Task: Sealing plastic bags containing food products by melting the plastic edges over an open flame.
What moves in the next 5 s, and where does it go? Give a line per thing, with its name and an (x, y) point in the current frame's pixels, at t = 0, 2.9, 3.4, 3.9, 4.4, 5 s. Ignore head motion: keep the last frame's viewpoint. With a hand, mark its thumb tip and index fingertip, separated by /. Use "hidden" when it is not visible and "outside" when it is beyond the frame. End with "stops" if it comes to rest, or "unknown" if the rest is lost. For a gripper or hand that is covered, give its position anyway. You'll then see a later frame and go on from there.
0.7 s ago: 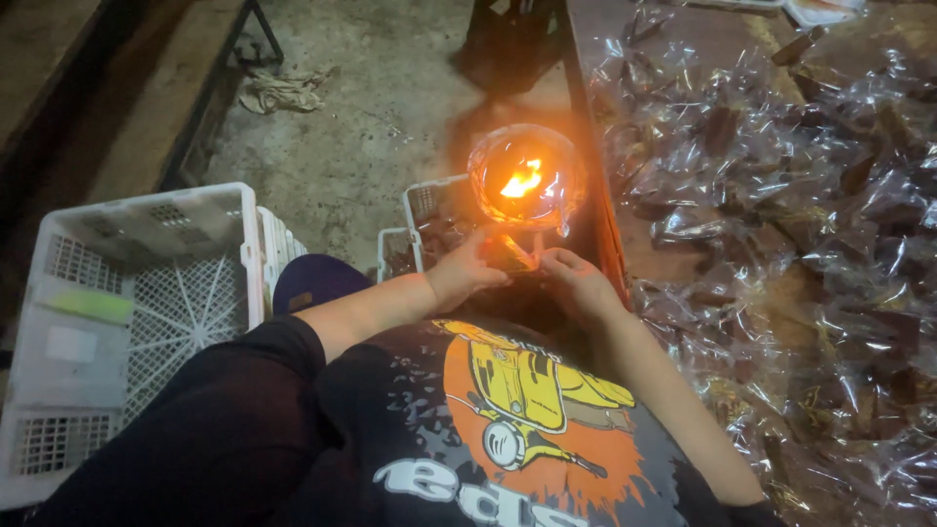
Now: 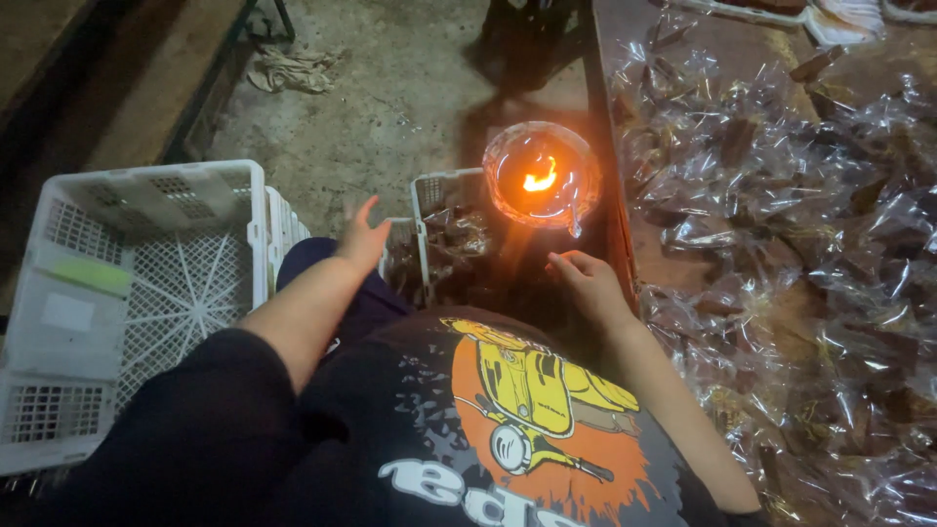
clear plastic bag of brown food: hidden hidden hidden (777, 293) (770, 255) (654, 224)
left hand: (388, 223)/(374, 200) (263, 283)/(240, 240) stops

